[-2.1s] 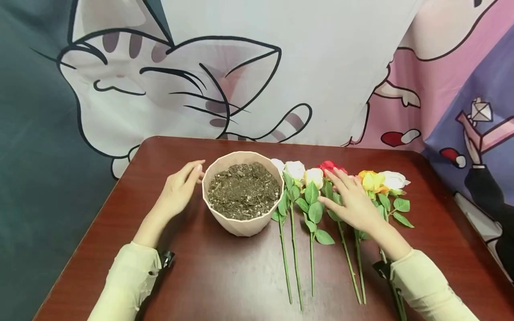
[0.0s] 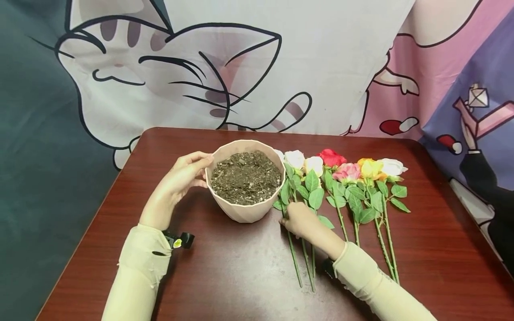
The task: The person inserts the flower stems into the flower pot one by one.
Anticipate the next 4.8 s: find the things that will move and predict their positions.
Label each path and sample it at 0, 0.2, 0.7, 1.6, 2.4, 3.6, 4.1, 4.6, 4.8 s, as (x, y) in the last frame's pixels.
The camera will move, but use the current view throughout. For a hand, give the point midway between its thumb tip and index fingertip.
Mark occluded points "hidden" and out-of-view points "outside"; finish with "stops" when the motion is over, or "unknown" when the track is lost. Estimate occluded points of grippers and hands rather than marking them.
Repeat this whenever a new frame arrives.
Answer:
white rose: (284, 206) (284, 203) (287, 183) (328, 110) (351, 67) (263, 76) (247, 86) (239, 85) (237, 85)
right hand: (284, 225) (285, 221) (289, 212) (326, 172) (315, 122) (248, 124) (239, 132) (237, 136) (236, 136)

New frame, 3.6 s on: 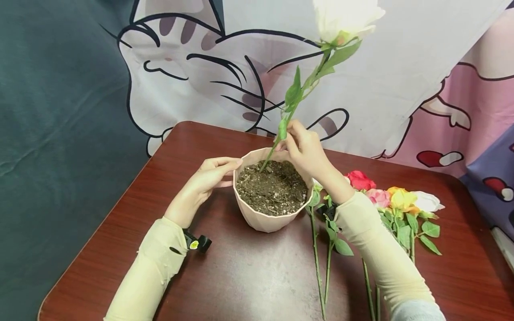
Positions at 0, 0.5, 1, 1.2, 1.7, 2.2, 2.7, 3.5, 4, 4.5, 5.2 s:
white rose: (306, 87) (287, 95) (280, 93) (278, 93) (277, 93) (285, 91) (289, 91) stops
right hand: (283, 133) (272, 139) (269, 143) (268, 143) (265, 145) (269, 132) (290, 129) (333, 179) (322, 236) (320, 266) (320, 265)

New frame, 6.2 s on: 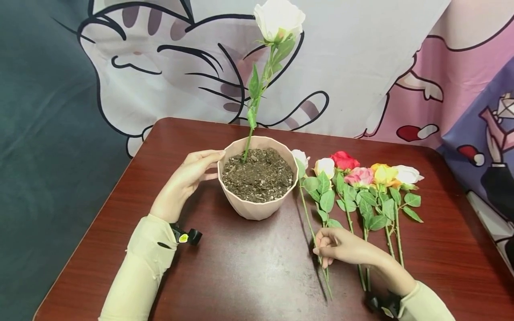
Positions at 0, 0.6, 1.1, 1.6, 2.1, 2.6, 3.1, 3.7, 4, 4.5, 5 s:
pale blush rose: (308, 214) (327, 181) (372, 126) (386, 95) (361, 69) (307, 78) (282, 82) (269, 94) (275, 88) (284, 88) (284, 88)
right hand: (316, 253) (333, 227) (346, 180) (339, 138) (302, 117) (274, 133) (266, 144) (262, 151) (261, 148) (277, 137) (329, 152)

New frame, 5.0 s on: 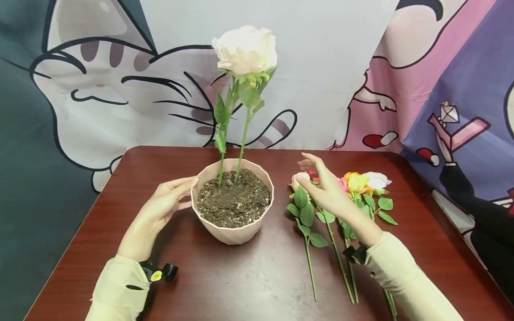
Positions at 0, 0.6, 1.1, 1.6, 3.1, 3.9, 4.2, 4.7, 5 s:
cream-peach rose: (305, 228) (305, 228) (305, 228) (307, 226) (313, 202) (321, 137) (326, 116) (303, 105) (291, 111)
right hand: (298, 165) (316, 214) (311, 244) (310, 257) (314, 235) (308, 185) (299, 160) (272, 151) (262, 159)

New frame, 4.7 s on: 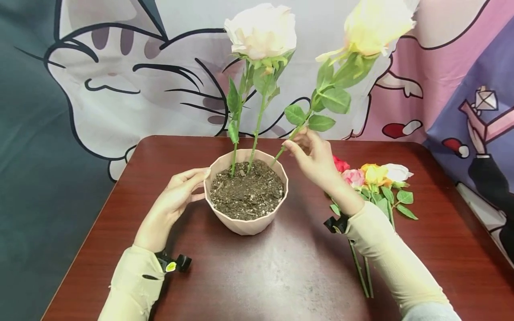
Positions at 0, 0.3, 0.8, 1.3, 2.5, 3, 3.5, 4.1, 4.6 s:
cream-peach rose: (321, 94) (307, 100) (292, 107) (282, 113) (301, 121) stops
right hand: (287, 142) (276, 151) (269, 157) (266, 166) (276, 147) (312, 149) (340, 158) (346, 202) (348, 233)

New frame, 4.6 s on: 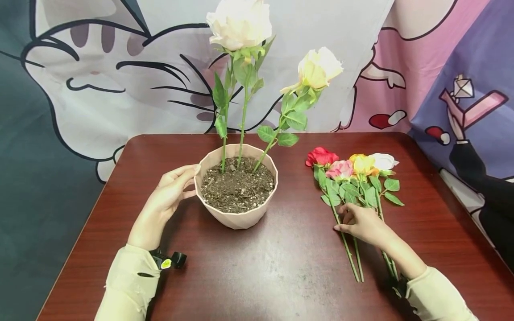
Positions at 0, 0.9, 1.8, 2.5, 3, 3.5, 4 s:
red rose: (334, 210) (333, 210) (328, 210) (334, 196) (367, 172) (414, 143) (419, 137)
right hand: (338, 222) (339, 227) (338, 227) (345, 219) (366, 200) (376, 168) (368, 145)

